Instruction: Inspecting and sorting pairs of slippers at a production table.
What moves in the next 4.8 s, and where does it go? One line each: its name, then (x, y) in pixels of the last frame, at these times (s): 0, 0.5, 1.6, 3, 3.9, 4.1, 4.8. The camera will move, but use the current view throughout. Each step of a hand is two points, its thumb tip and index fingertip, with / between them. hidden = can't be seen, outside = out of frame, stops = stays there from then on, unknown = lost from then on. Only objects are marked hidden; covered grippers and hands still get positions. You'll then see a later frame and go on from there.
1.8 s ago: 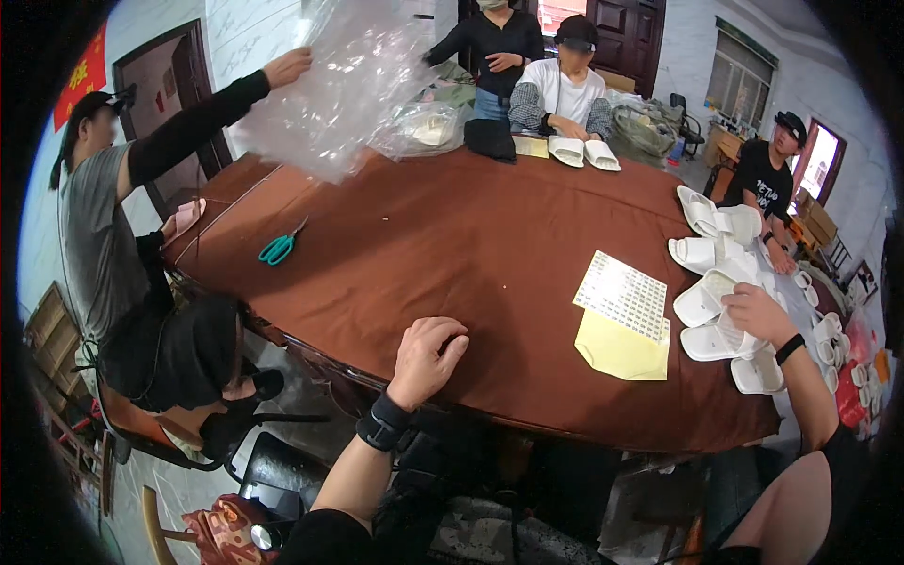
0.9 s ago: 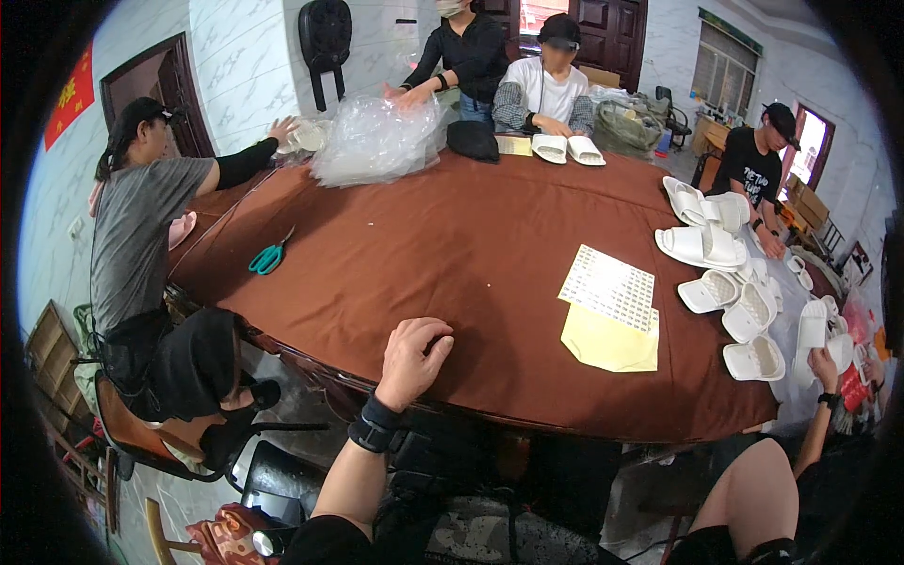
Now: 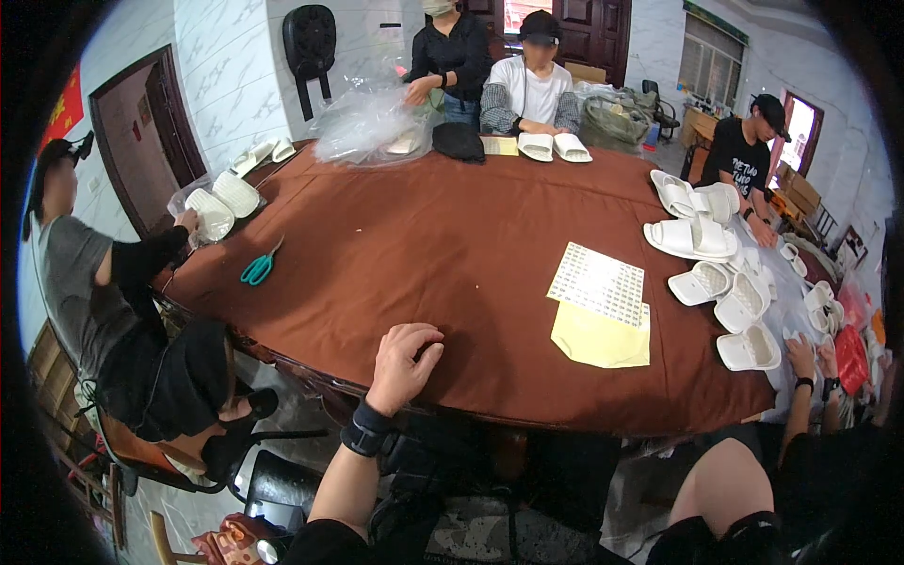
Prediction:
pink slipper: hidden (146, 215) (146, 215) (383, 223) (499, 195) (516, 229) (551, 319)
pink slipper: hidden (160, 199) (160, 199) (332, 225) hidden hidden (608, 282)
left hand: (438, 347)/(438, 337) (439, 348)/(439, 338) (437, 349)/(437, 338) (341, 226)/(347, 226) (425, 144)/(432, 136) (454, 156)/(458, 149) (509, 217)/(516, 205)

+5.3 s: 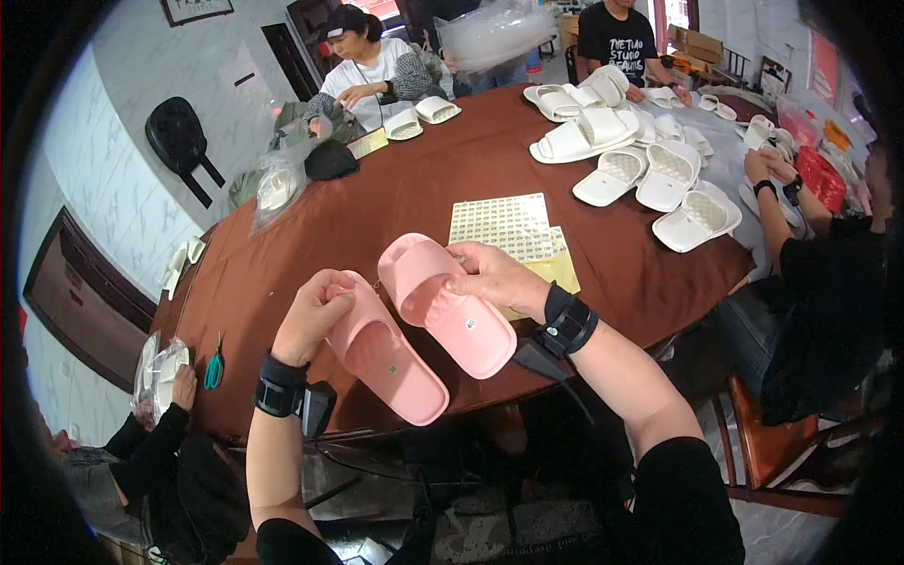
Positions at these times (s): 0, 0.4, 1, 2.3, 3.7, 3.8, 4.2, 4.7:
pink slipper: (384, 349) (393, 361) (367, 349) stops
pink slipper: (445, 304) (439, 316) (433, 325) (421, 322) stops
left hand: (350, 297)/(351, 286) (357, 311)/(355, 301) (461, 400)/(460, 376) (470, 397)/(464, 376) unknown
right hand: (447, 284)/(438, 262) (447, 297)/(450, 283) (456, 310)/(479, 307) (468, 341)/(464, 338) (471, 339)/(466, 337) (469, 341)/(465, 337) (466, 343)/(465, 337) (462, 348)/(455, 343)

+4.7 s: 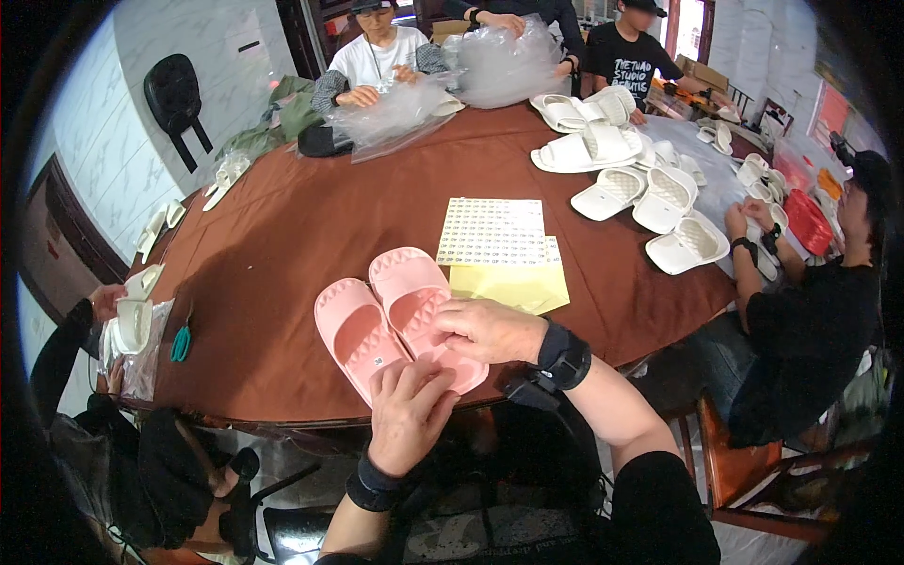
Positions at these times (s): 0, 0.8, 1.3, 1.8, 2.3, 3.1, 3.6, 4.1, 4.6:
right hand: (450, 345)/(442, 339) (448, 342)/(438, 337) (447, 342)/(438, 334) (447, 336)/(439, 333) (449, 340)/(443, 331) (448, 341)/(441, 337) (449, 334)/(439, 326) (449, 340)/(440, 332) (431, 329)/(422, 320)

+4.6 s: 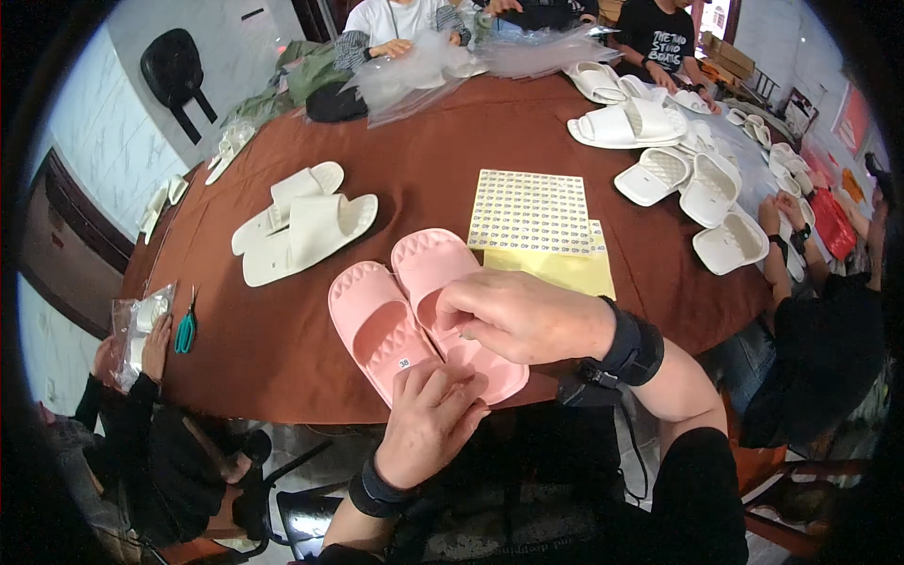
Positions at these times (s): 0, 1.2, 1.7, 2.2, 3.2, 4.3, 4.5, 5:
left hand: (476, 408)/(480, 381) (373, 360)/(375, 357) (356, 348)/(363, 345) (355, 348)/(362, 348) (466, 387)/(467, 368) stops

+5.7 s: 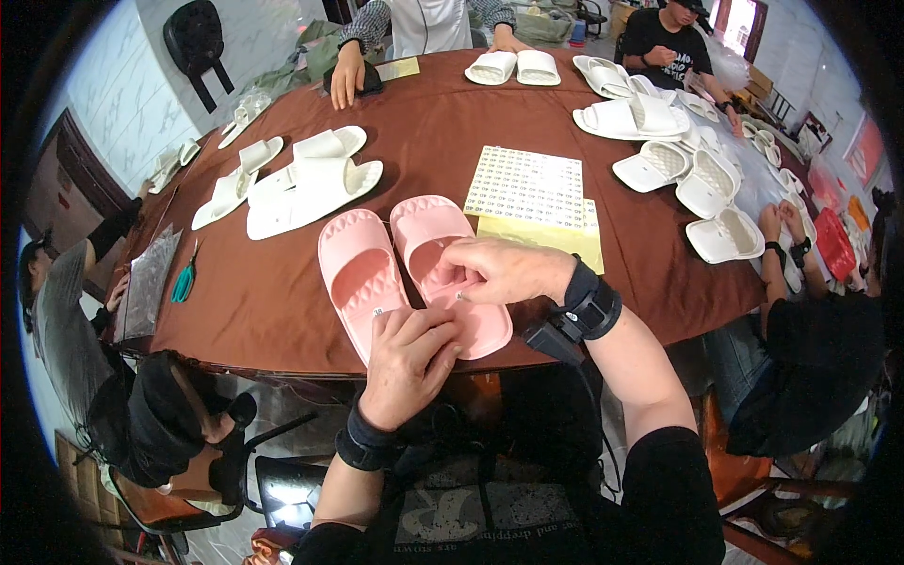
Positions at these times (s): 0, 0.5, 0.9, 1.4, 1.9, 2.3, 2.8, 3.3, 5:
pink slipper: (363, 281) (369, 290) (374, 298) (374, 298) (377, 299) (371, 301) (400, 282) (638, 132) (578, 123)
pink slipper: (446, 273) (447, 273) (452, 274) (453, 276) (444, 270) (431, 260) (455, 210) (677, 140) (619, 172)
right hand: (460, 295)/(447, 279) (459, 288)/(448, 275) (457, 282)/(448, 271) (454, 285)/(447, 277) (404, 297)/(393, 268) (387, 296)/(398, 277) (416, 274)/(433, 264) (651, 122)/(641, 122) (513, 278)/(503, 273)

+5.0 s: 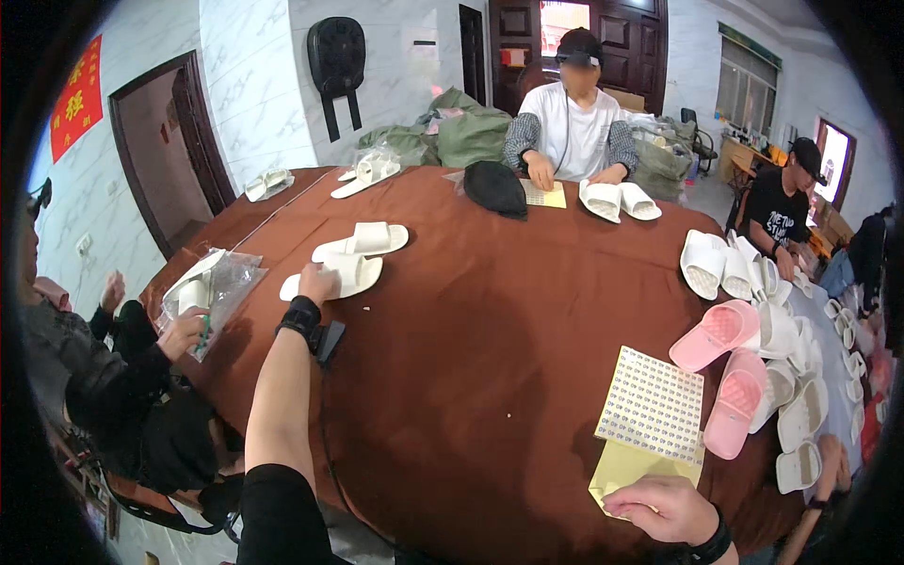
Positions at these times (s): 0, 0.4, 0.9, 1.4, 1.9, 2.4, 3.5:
white slipper: (336, 278) (421, 318) (495, 472) (498, 442) (504, 447) (513, 473) (565, 444)
white slipper: (363, 242) (363, 242) (538, 391) (520, 373) (505, 382) (476, 433) (499, 479)
left hand: (348, 269)/(336, 267) (406, 317)/(406, 318) (476, 479)/(481, 465) (479, 400)/(496, 364) (501, 405)/(484, 397) (467, 436)/(454, 453) (507, 505)/(523, 474)
right hand: (619, 509)/(613, 503) (613, 516)/(605, 505) (628, 472)/(618, 463) (623, 472)/(614, 466) (608, 490)/(599, 484) (559, 535)/(549, 502) (580, 527)/(609, 485)

